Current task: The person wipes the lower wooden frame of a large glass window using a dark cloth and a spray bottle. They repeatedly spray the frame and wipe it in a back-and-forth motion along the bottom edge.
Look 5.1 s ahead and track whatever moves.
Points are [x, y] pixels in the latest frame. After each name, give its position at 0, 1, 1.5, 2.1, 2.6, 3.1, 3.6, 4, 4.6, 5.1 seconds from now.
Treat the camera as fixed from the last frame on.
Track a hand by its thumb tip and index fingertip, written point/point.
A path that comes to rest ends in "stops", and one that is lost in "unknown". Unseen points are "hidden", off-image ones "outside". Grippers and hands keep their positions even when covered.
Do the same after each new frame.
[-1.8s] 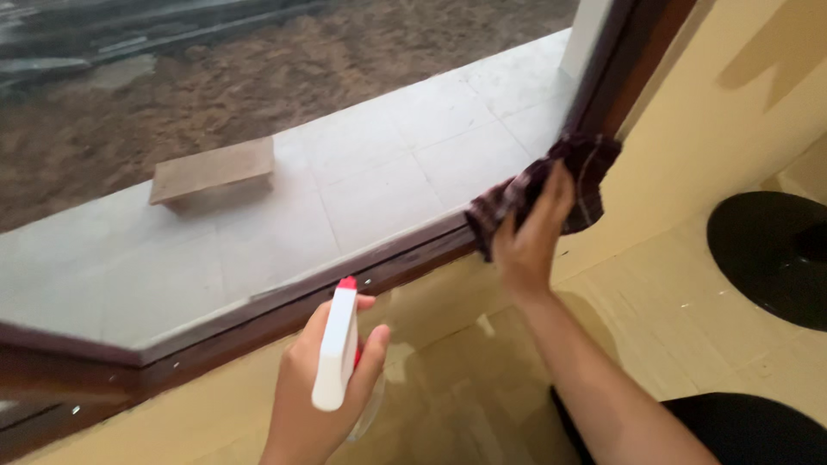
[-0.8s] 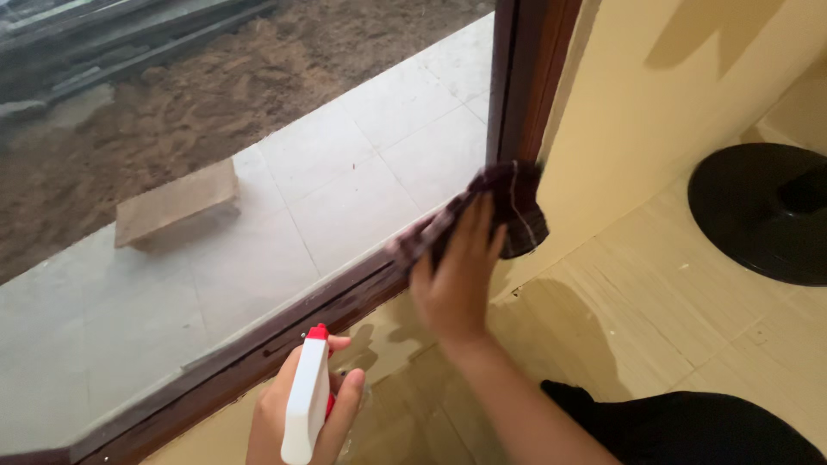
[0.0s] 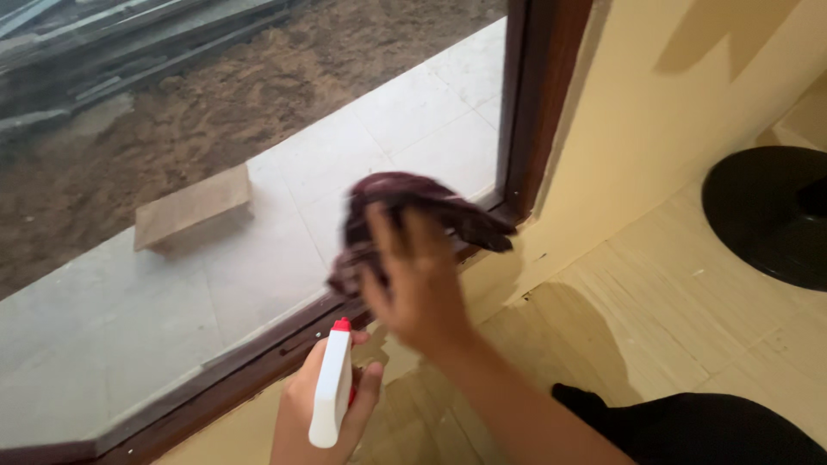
dark plaid cloth: [411, 217] [393, 210] [430, 204] [431, 237] [327, 281] [430, 198] [436, 256] [448, 249] [424, 269] [390, 285]
white spray bottle with red nozzle: [333, 387] [315, 391] [300, 402] [304, 406] [285, 407] [287, 401] [330, 385] [338, 388] [373, 393] [405, 391]
left hand: [377, 368]/[361, 334] [358, 373]/[343, 341] [347, 378]/[330, 345] [350, 383]/[334, 348] [330, 374]/[314, 344] [332, 373]/[317, 342] [373, 364]/[358, 338] [379, 364]/[364, 341] [396, 367]/[381, 339] [409, 374]/[401, 334]
right hand: [363, 265]/[383, 195] [381, 229]/[396, 179] [414, 155]/[436, 148] [412, 192]/[440, 184] [295, 256]/[315, 246] [451, 126]/[471, 135] [456, 203]/[470, 199] [495, 195]/[493, 196] [391, 282]/[393, 269] [363, 344]/[359, 309]

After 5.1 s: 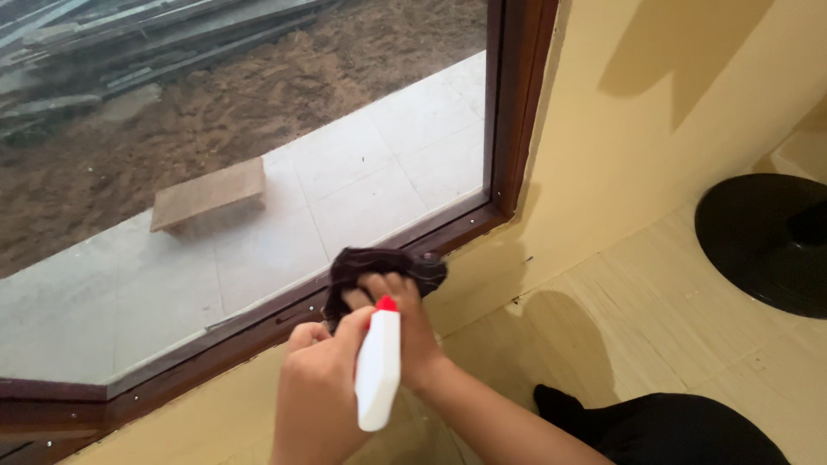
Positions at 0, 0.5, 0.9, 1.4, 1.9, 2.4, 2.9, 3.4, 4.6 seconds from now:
dark plaid cloth: [377, 274] [394, 286] [509, 275] [612, 249] [587, 250] [467, 200] [413, 227] [429, 219] [412, 215]
white spray bottle with red nozzle: [379, 367] [399, 384] [412, 368] [416, 354] [438, 340] [377, 382] [323, 415] [303, 424] [308, 419]
left hand: [384, 352]/[379, 315] [391, 357]/[393, 323] [405, 355]/[407, 318] [414, 347]/[416, 311] [434, 346]/[439, 303] [398, 361]/[389, 332] [351, 405]/[336, 374] [334, 415]/[321, 384] [337, 404]/[327, 372]
right hand: [348, 327]/[347, 294] [384, 325]/[395, 308] [546, 278]/[547, 263] [667, 270]/[667, 245] [633, 268]/[639, 250] [471, 210]/[496, 176] [376, 234]/[426, 190] [396, 205]/[457, 172] [385, 211]/[428, 173]

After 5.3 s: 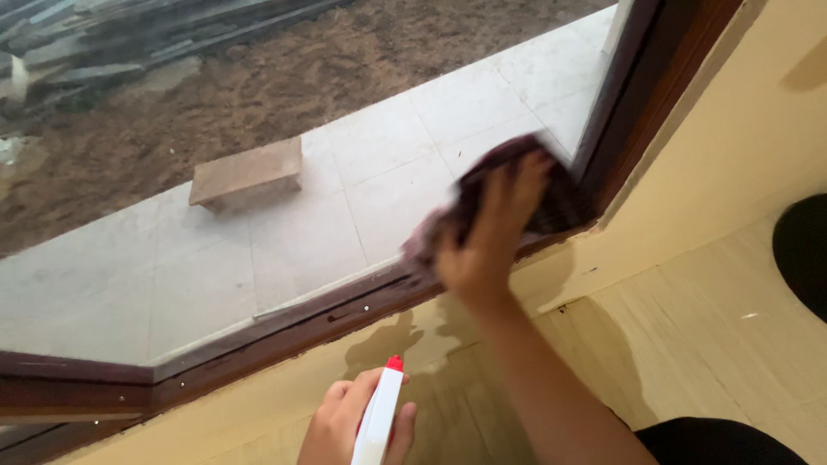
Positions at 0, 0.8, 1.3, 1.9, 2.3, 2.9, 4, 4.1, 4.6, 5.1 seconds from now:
dark plaid cloth: [498, 204] [472, 227] [508, 227] [521, 227] [497, 255] [524, 250] [525, 242] [522, 244] [506, 259] [496, 253]
white spray bottle with red nozzle: [379, 417] [364, 412] [361, 406] [359, 400] [366, 402] [355, 404] [372, 406] [369, 407] [360, 399] [350, 391]
left hand: [407, 411]/[401, 380] [397, 403]/[387, 369] [395, 399]/[388, 363] [393, 393]/[384, 359] [401, 393]/[391, 360] [392, 395]/[380, 361] [406, 400]/[398, 364] [405, 397]/[396, 362] [395, 379]/[384, 350] [385, 368]/[372, 343]
right hand: [441, 222]/[494, 170] [416, 243]/[458, 191] [474, 222]/[540, 195] [497, 211]/[576, 185] [439, 275]/[509, 229] [478, 246]/[563, 207] [487, 227]/[575, 190] [483, 233]/[568, 199] [459, 245]/[558, 208] [437, 249]/[539, 202]

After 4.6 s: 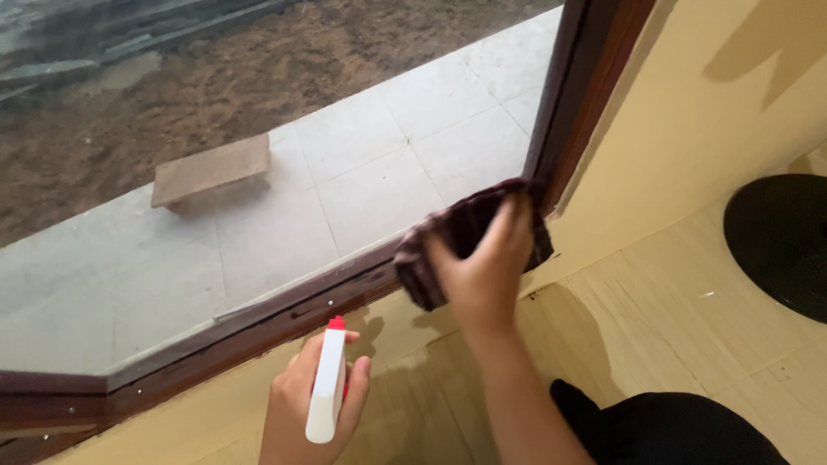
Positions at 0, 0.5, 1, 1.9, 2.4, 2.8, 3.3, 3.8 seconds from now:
dark plaid cloth: [470, 239] [459, 233] [458, 230] [464, 195] [477, 184] [502, 179] [484, 178] [508, 178]
right hand: [424, 228]/[518, 187] [401, 231]/[498, 181] [404, 234]/[496, 177] [395, 212]/[489, 135] [429, 239]/[433, 177] [453, 231]/[463, 168] [439, 232]/[441, 167] [473, 229]/[477, 170]

